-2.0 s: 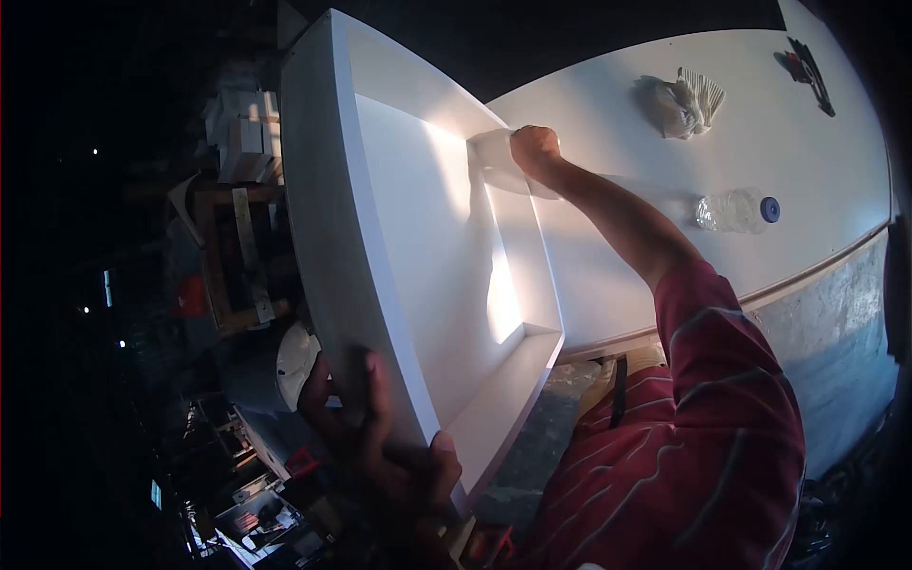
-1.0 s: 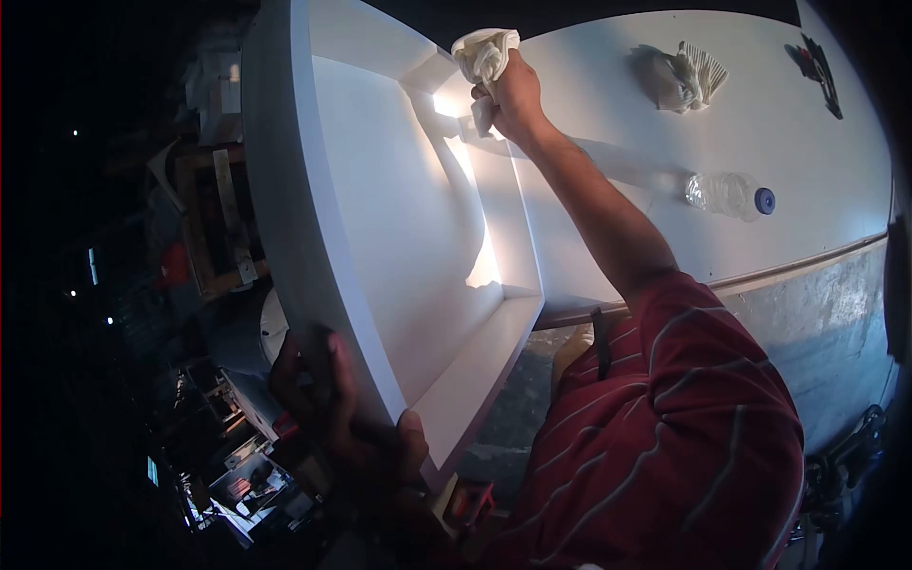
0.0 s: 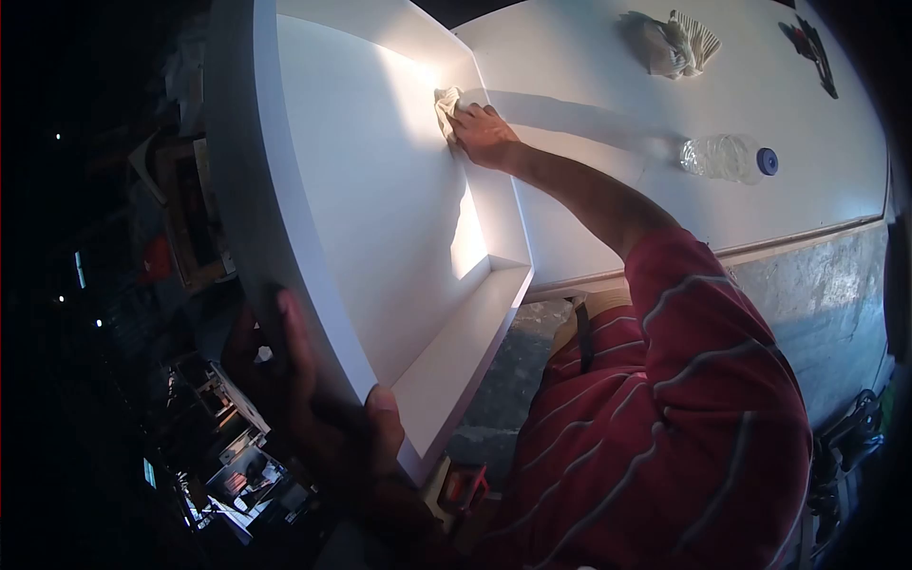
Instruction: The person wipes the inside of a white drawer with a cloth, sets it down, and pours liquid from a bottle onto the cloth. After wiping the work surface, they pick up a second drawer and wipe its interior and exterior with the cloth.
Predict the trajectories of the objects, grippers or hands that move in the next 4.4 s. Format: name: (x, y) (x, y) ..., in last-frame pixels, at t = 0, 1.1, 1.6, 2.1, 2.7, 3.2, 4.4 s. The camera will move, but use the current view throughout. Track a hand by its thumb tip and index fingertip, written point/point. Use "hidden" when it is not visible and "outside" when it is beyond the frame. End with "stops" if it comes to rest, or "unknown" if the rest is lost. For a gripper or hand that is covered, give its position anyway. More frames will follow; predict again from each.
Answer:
white wooden drawer: (370, 207) (344, 218) (331, 177) (336, 165) (321, 148) (352, 178) (383, 219)
plain white cloth: (452, 114) hidden (311, 8) outside (336, 49) (430, 80) (415, 337)
left hand: (368, 373)/(273, 279) (356, 392)/(275, 300) (377, 392)/(290, 298) (379, 387)/(292, 294) (357, 347)/(282, 280) (280, 308)/(268, 298) (369, 365)/(277, 284)
right hand: (464, 136)/(457, 121) (307, 223)/(290, 214) (303, 34)/(294, 13) outside (329, 51)/(339, 65) (422, 86)/(427, 89) (427, 342)/(429, 341)

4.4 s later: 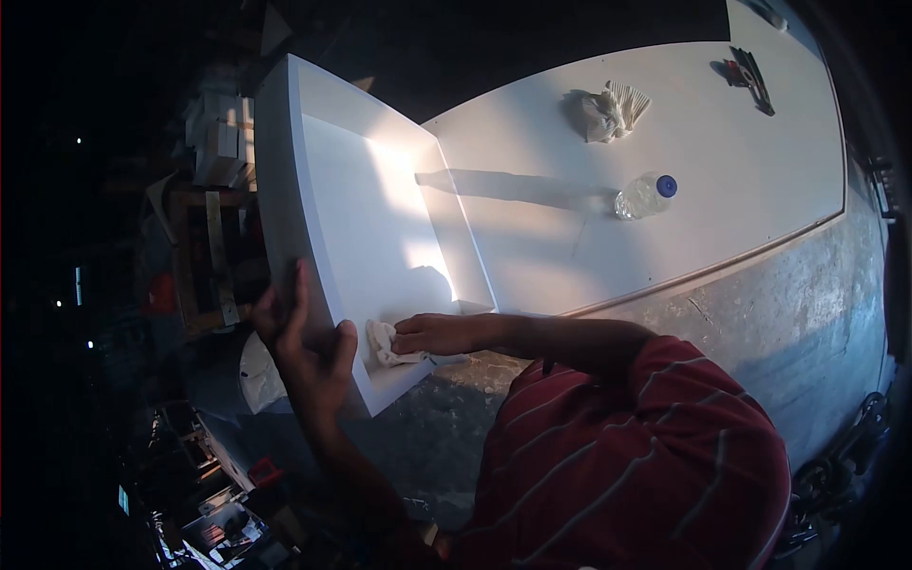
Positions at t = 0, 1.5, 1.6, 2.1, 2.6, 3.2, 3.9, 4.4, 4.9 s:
white wooden drawer: (368, 235) (342, 258) (333, 260) (309, 266) (297, 285) (286, 297) (302, 255) (321, 236) (340, 259)
plain white cloth: (388, 342) hidden hidden (270, 103) (350, 133) (322, 144) (304, 152) (292, 153) (407, 160)
left hand: (350, 328)/(304, 264) (338, 314)/(295, 267) (332, 324)/(287, 272) (331, 329)/(281, 276) (364, 318)/(295, 267) (322, 336)/(270, 285) (293, 357)/(259, 302) (312, 353)/(269, 294) (285, 331)/(262, 314)
right hand: (395, 342)/(400, 351) (327, 295)/(309, 272) (324, 275)/(317, 259) (277, 102)/(281, 118) (404, 72)/(389, 74) (412, 267)/(404, 251) (309, 157)/(316, 157) (288, 159)/(300, 167) (414, 161)/(416, 157)

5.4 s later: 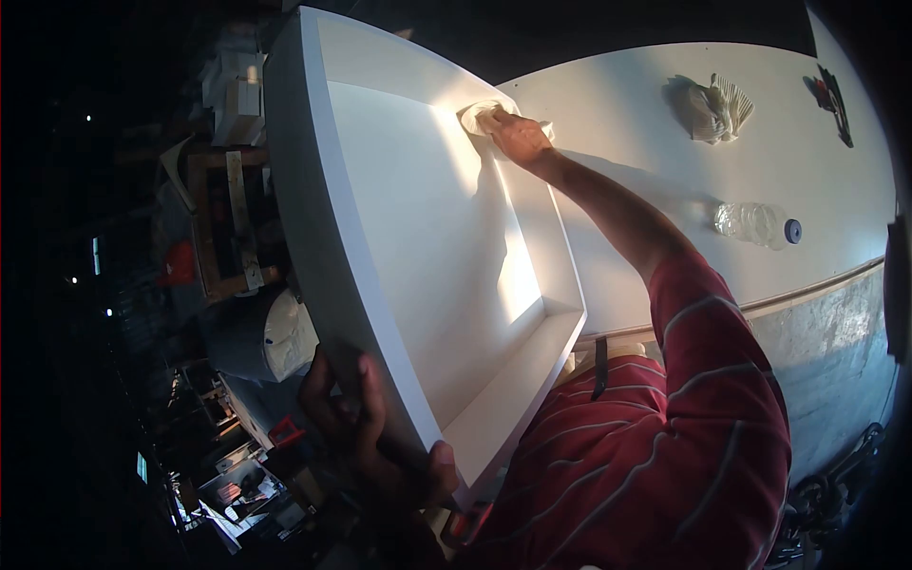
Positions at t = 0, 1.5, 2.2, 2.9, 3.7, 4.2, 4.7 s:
white wooden drawer: (420, 249) (474, 289) (405, 272) (425, 254) (439, 238) stops
plain white cloth: (489, 118) (549, 301) (487, 245) stops
clear plastic bottle with blue cap: (755, 224) (755, 224) (755, 224) (755, 224) (763, 237) (855, 247) (856, 254)
left hand: (370, 354)/(323, 337) (426, 446)/(351, 360) (332, 390)/(290, 332) (364, 326)/(364, 303) (347, 304)/(337, 294) (588, 273)/(592, 261) (527, 294)/(501, 284)
right hand: (497, 128)/(491, 111) (571, 292)/(577, 310) (530, 280)/(544, 243) (528, 277)/(546, 265) (753, 245)/(797, 213) (857, 239)/(872, 238) (862, 270)/(863, 281)

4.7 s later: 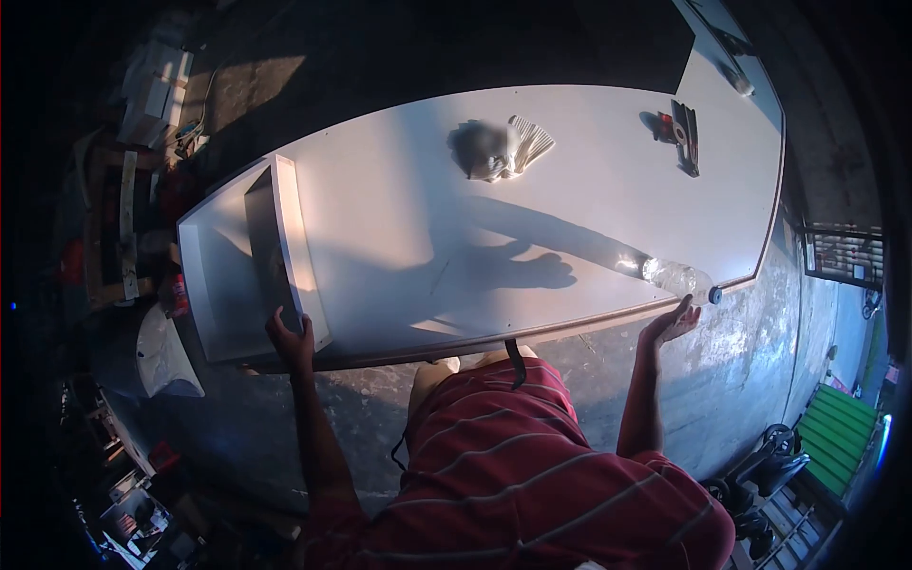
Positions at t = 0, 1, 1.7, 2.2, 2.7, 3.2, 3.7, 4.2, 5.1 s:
striped white cloth: (506, 148) (341, 229) (326, 259) (353, 163) (517, 71) (357, 368) (593, 233) (403, 322) (508, 114)
left hand: (302, 313)/(280, 304) (312, 319)/(302, 322) (311, 319)/(301, 322) (312, 318)/(300, 321) (312, 317)/(302, 320) (295, 324)/(286, 318) (370, 466)/(366, 462) (430, 492)/(429, 489) (433, 467)/(433, 464)
right hand: (687, 291)/(695, 302) (343, 231)/(330, 216) (329, 256)/(313, 251) (341, 181)/(321, 172) (513, 68)/(511, 56) (361, 365)/(344, 358) (592, 234)/(596, 218) (420, 337)/(399, 336) (519, 123)/(506, 111)

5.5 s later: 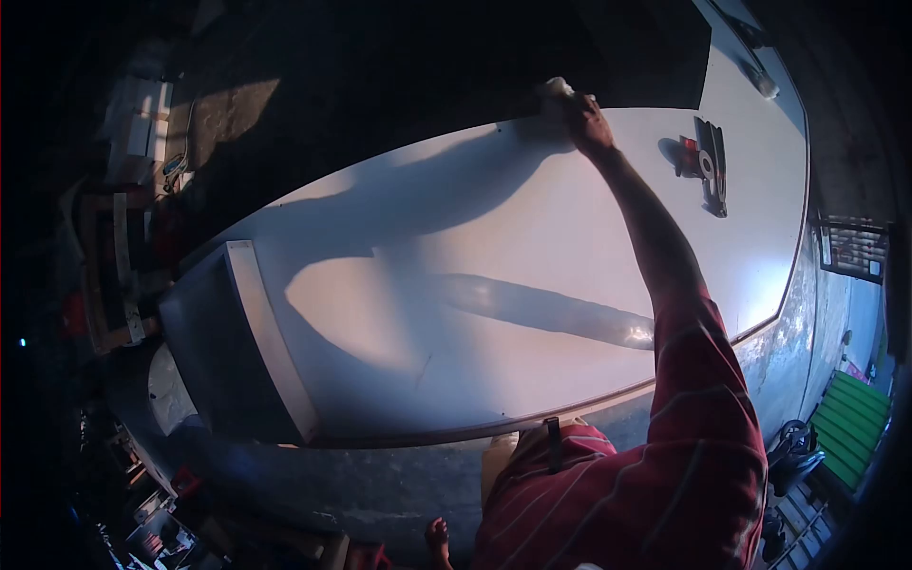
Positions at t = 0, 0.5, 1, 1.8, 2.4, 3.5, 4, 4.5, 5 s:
striped white cloth: (557, 100) (387, 297) (586, 76) (637, 134) (637, 127) (495, 202) (410, 392) (501, 396) (615, 265)
left hand: (439, 519)/(441, 516) (444, 517)/(444, 511) (460, 531)/(459, 526) (443, 524)/(443, 519) (438, 529)/(438, 525) (458, 529)/(458, 525) (451, 529)/(451, 523) (424, 533)/(424, 528) (433, 524)/(435, 521)
right hand: (567, 112)/(560, 94) (402, 314)/(372, 301) (585, 70)/(580, 59) (638, 121)/(634, 108) (633, 143)/(635, 123) (485, 224)/(487, 194) (427, 398)/(410, 394) (512, 394)/(496, 385) (613, 285)/(613, 266)

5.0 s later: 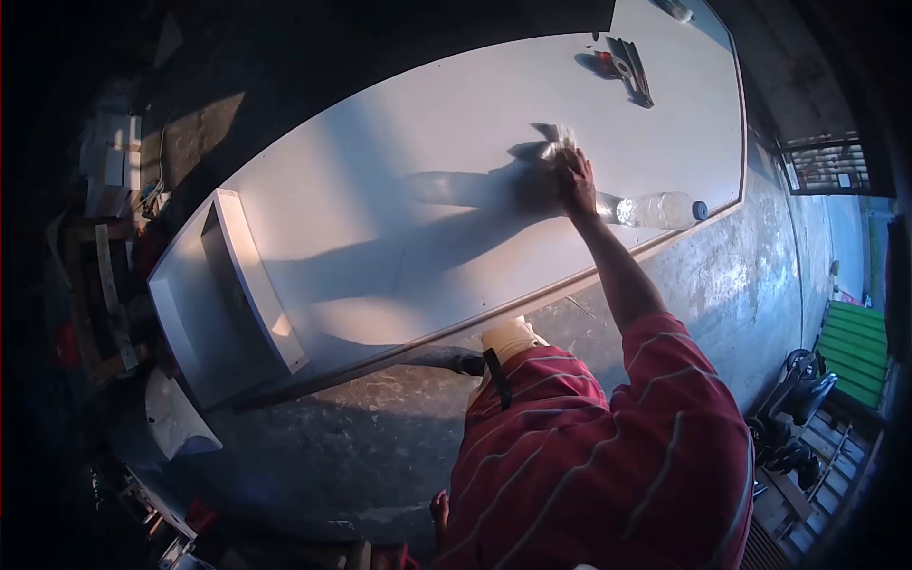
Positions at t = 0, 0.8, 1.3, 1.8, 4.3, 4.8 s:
striped white cloth: (556, 150) (519, 204) (559, 217) (754, 153) hidden (829, 262)
clear plastic bottle with blue cap: (661, 211) (661, 211) (673, 188) (612, 172) (669, 173) (667, 214)
left hand: (445, 486)/(446, 483) (669, 249)/(668, 196) (691, 201)/(683, 162) (629, 178)/(599, 137) (670, 189)/(645, 130) (503, 363)/(499, 368)
right hand: (560, 167)/(555, 151) (507, 236)/(503, 217) (583, 244)/(572, 224) (755, 159)/(757, 145) (843, 266)/(841, 265) (866, 284)/(867, 265)

